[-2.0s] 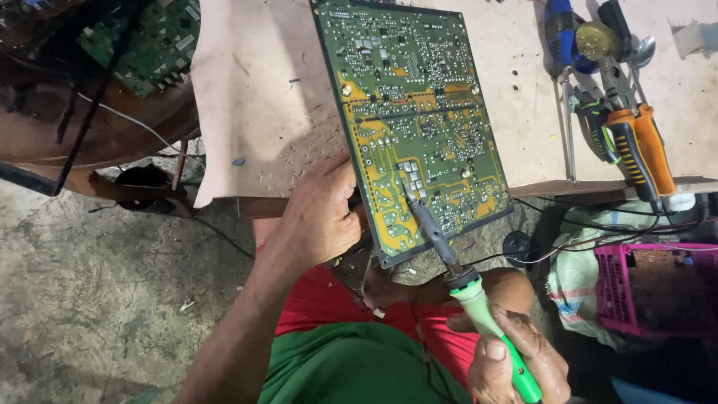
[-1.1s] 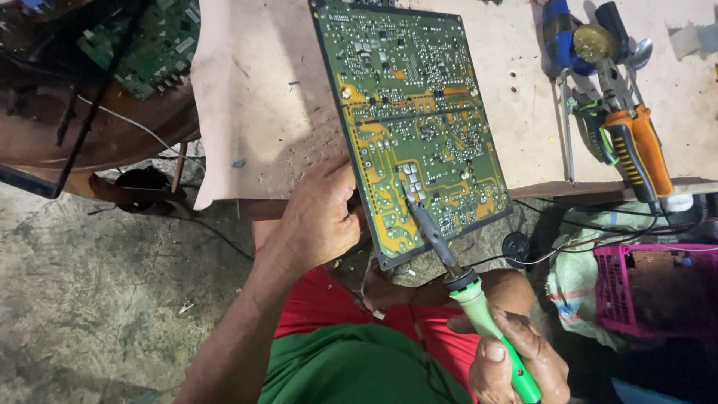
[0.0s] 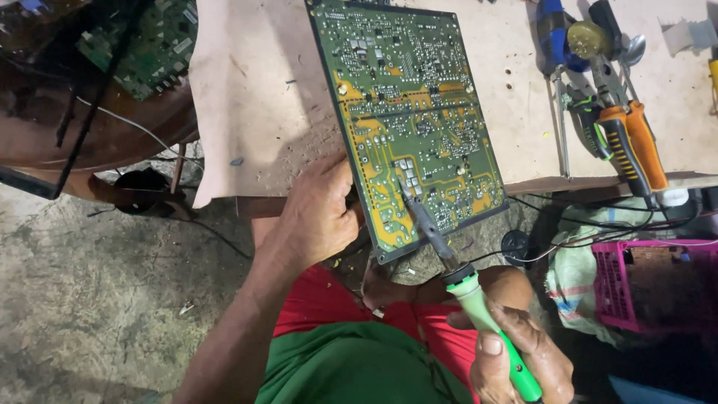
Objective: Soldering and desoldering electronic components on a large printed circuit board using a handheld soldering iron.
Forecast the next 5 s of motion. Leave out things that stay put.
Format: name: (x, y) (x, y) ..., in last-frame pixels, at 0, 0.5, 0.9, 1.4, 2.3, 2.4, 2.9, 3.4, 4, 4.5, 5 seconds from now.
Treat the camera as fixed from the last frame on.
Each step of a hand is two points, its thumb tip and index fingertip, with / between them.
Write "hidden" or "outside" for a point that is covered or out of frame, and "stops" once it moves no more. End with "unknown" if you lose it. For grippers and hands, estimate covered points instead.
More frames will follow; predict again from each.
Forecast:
large green and orange circuit board: (409, 119) (410, 119) (408, 119) (409, 118) (423, 95) (425, 79) (415, 80) stops
green-handled soldering iron: (462, 282) (462, 282) (453, 283) (458, 278) (469, 281) (460, 275) (447, 251) (441, 247) stops
left hand: (368, 191)/(389, 153) (371, 191)/(388, 153) (367, 190)/(387, 153) (364, 203)/(398, 151) (372, 113)/(339, 101) (368, 109)/(380, 94) (371, 115)/(379, 128) (372, 113)/(374, 133) (366, 111)/(372, 132) (369, 113)/(374, 132) (368, 114)/(367, 139)
right hand: (489, 334)/(495, 304) (490, 329)/(490, 300) (477, 336)/(482, 303) (481, 335)/(491, 301) (481, 324)/(486, 285) (470, 317)/(475, 282) (451, 290)/(465, 264) (448, 286)/(461, 259) (459, 284)/(466, 248) (451, 281)/(460, 251) (457, 278)/(464, 248)

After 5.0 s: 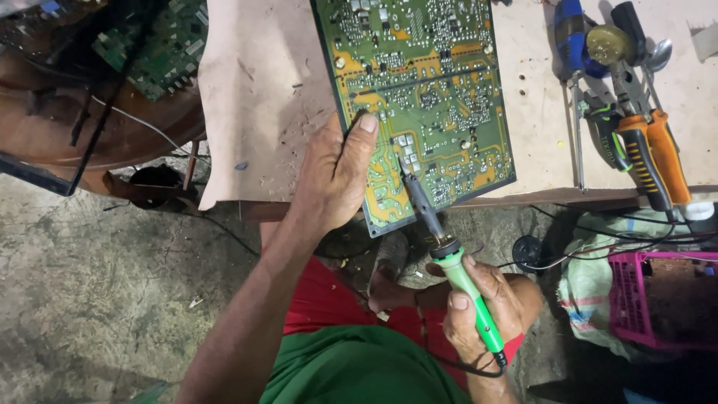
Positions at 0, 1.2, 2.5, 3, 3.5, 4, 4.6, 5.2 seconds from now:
right hand: (461, 290)/(470, 259) (467, 294)/(478, 263) (465, 299)/(473, 266) (460, 301)/(469, 271) (464, 310)/(472, 283) (455, 309)/(467, 279) stops

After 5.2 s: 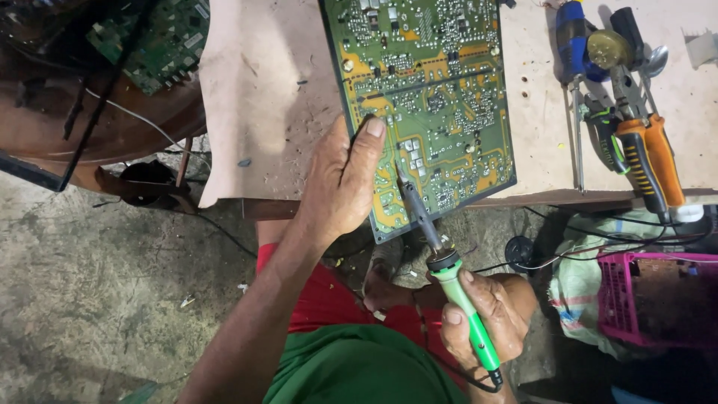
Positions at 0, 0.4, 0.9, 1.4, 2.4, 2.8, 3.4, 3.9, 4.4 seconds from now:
large green and orange circuit board: (422, 88) (434, 88) (436, 88) (429, 88) (423, 91) (426, 89) (417, 99) (409, 117) (403, 127)
green-handled soldering iron: (445, 267) (446, 270) (441, 269) (442, 269) (445, 269) (448, 270) (465, 271) (471, 277) (524, 291)
left hand: (377, 125)/(384, 144) (396, 131)/(404, 127) (393, 128)/(399, 135) (392, 130)/(384, 155) (389, 132)/(384, 152) (389, 132)/(392, 150) (394, 136)/(373, 168) (388, 152)/(361, 187) (393, 220)/(405, 177)
right hand: (453, 307)/(465, 280) (454, 312)/(469, 283) (441, 306)/(458, 282) (444, 308)/(460, 285) (451, 308)/(465, 283) (454, 310)/(471, 282) (482, 313)/(484, 277) (493, 321)/(494, 283) (570, 337)/(561, 294)

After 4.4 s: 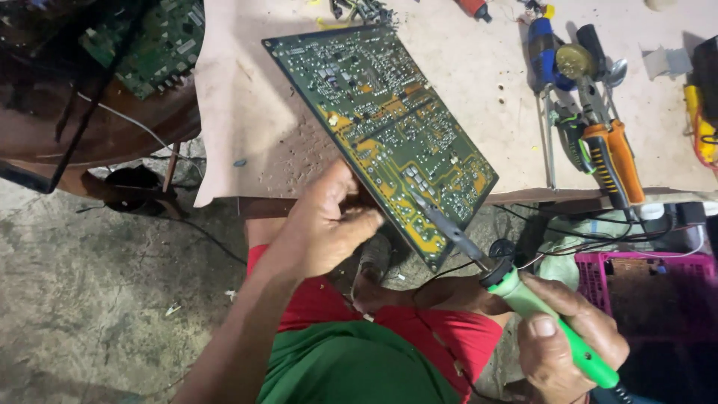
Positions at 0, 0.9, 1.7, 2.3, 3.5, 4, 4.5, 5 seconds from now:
large green and orange circuit board: (389, 128) (382, 123) (448, 77) (470, 86) (394, 152) (382, 179) (365, 196) (363, 184)
green-handled soldering iron: (501, 278) (495, 262) (529, 146) (524, 171) (456, 266) (487, 238) (467, 230) (469, 223)
left hand: (381, 214)/(392, 174) (388, 199)/(368, 175) (448, 168)/(438, 129) (456, 200)/(445, 122) (299, 135)/(309, 118) (346, 153)/(360, 87) (335, 103)/(359, 93) (325, 110)/(364, 88)
right hand: (542, 317)/(534, 281) (534, 303)/(520, 255) (502, 203)/(534, 170) (497, 230)/(523, 187) (472, 308)/(484, 273) (500, 276)/(508, 247) (493, 264)/(494, 239) (495, 251)/(493, 227)

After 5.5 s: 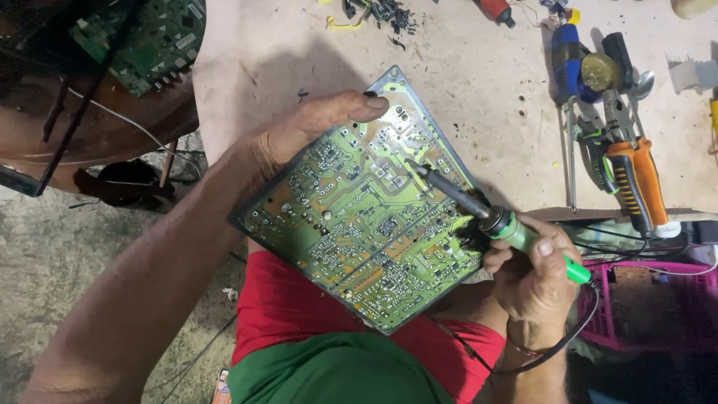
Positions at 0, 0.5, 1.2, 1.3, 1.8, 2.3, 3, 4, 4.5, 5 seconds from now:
large green and orange circuit board: (371, 204) (369, 206) (372, 211) (366, 212) (364, 217) (367, 221) stops
green-handled soldering iron: (501, 223) (499, 215) (491, 217) (489, 218) (488, 219) (493, 226) (494, 229) (479, 243) (478, 249) (476, 249)
left hand: (346, 134)/(377, 115) (346, 112)/(377, 98) (341, 116)/(359, 117) (337, 119)/(357, 121) (329, 138)/(353, 142) (333, 148)/(362, 153) (347, 159)/(370, 160) (340, 149)/(370, 157) stops
right hand: (538, 240)/(523, 223) (536, 235)/(519, 212) (527, 239)/(513, 214) (526, 238)/(509, 214) (526, 240)/(508, 215) (530, 245)/(511, 223) (533, 248)/(513, 224) (510, 273)/(508, 250) (509, 282)/(495, 258) (505, 282)/(496, 259)

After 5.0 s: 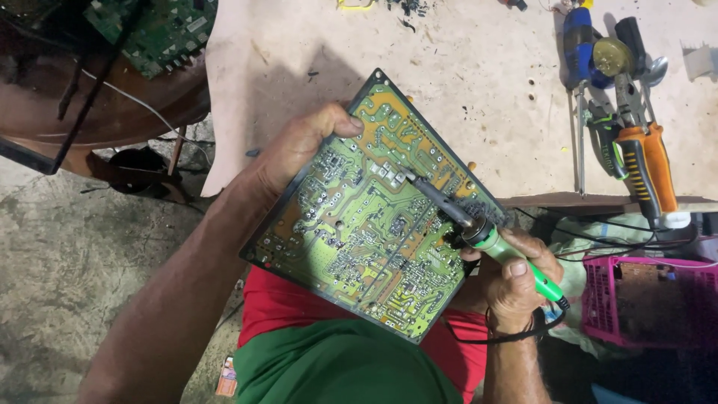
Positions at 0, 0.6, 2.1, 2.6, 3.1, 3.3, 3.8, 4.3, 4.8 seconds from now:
large green and orange circuit board: (374, 209) (375, 209) (374, 209) (373, 205) (373, 207) (374, 207) (441, 183) (458, 213) (444, 236)
green-handled soldering iron: (482, 235) (483, 234) (482, 233) (481, 227) (483, 230) (485, 228) (597, 283) (517, 306) (509, 332)
left hand: (350, 129)/(381, 138) (351, 129)/(381, 136) (348, 130)/(377, 138) (346, 129)/(371, 137) (349, 133)/(370, 143) (347, 131)/(371, 140) (353, 163)/(366, 131) (328, 199)/(381, 208) (396, 222)/(378, 198)
right hand: (512, 267)/(502, 245) (510, 268)/(501, 244) (515, 267)/(507, 244) (511, 260)/(498, 235) (522, 262)/(511, 239) (517, 260)/(504, 233) (454, 359)/(577, 327) (420, 362)/(482, 349) (448, 391)/(499, 376)

